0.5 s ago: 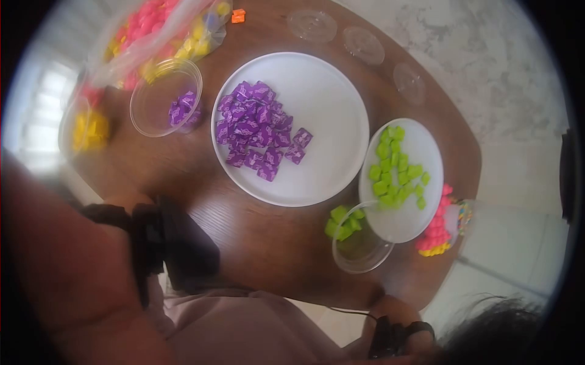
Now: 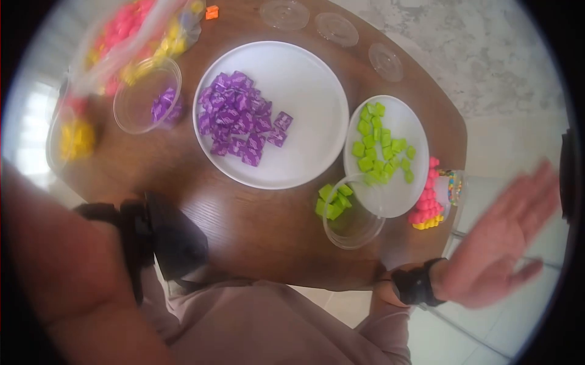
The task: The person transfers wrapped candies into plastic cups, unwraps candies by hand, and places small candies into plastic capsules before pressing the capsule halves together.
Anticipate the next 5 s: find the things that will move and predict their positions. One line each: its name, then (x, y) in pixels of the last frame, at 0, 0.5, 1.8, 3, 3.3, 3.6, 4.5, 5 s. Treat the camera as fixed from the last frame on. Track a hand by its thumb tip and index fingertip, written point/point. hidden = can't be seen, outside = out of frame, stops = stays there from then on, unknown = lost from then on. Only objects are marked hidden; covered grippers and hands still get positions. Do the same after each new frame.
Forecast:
right hand: (544, 260)/(552, 189) (543, 211)/(522, 129) (535, 183)/(493, 108) (541, 221)/(523, 133) (444, 310)/(455, 301) (434, 325)/(444, 317) (469, 354)/(481, 346) outside/(476, 364)

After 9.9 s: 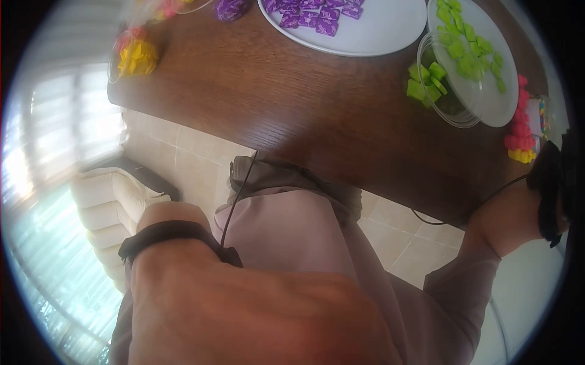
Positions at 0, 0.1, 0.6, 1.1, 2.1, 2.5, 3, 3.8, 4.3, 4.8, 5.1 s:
green wrapped candy: hidden hidden hidden hidden (467, 54) (482, 45) hidden hidden hidden hidden hidden
left hand: outside outside outside (401, 203)/(366, 191) (409, 10)/outside (405, 2)/outside outside outside outside outside outside

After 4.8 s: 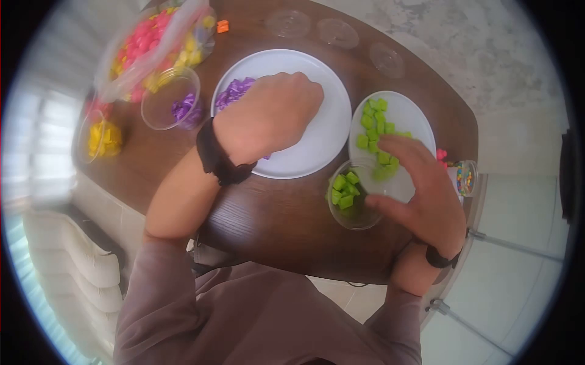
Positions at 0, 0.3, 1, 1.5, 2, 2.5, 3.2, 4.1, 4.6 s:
green wrapped candy: hidden (393, 146) (375, 148) (412, 175) hidden hidden hidden hidden hidden
left hand: (295, 115)/(300, 102) (292, 119)/(298, 103) (293, 114)/(295, 109) (294, 123)/(296, 121) (295, 126)/(297, 122) (295, 127)/(299, 121) (169, 47)/(166, 53) (307, 127)/(304, 125) (228, 167)/(225, 148)
right hand: (377, 196)/(386, 150) (394, 154)/(393, 139) (378, 156)/(382, 146) (402, 184)/(412, 168) (384, 204)/(389, 161) (349, 228)/(344, 162) unknown

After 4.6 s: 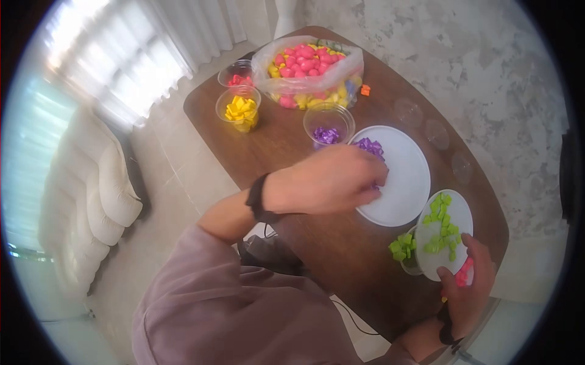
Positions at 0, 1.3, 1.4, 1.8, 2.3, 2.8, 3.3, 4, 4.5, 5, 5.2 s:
clear plastic cup of red candies: (239, 78) (229, 87) (231, 87) (236, 86) (223, 81) (229, 84) (225, 80) (234, 82) stops
left hand: (373, 191)/(374, 180) (212, 86)/(209, 97) (213, 87)/(209, 97) (217, 88)/(210, 100) (211, 87)/(209, 97) (212, 89)/(211, 93) (214, 87)/(215, 90) (202, 79)/(200, 98) (306, 200)/(283, 191) (362, 305)/(352, 288) (369, 297)/(358, 283)
right hand: (440, 278)/(464, 239) (334, 282)/(333, 258) (334, 286)/(334, 260) (330, 291)/(333, 261) (329, 289)/(334, 263) (327, 286)/(333, 260) (334, 286)/(335, 261) unknown

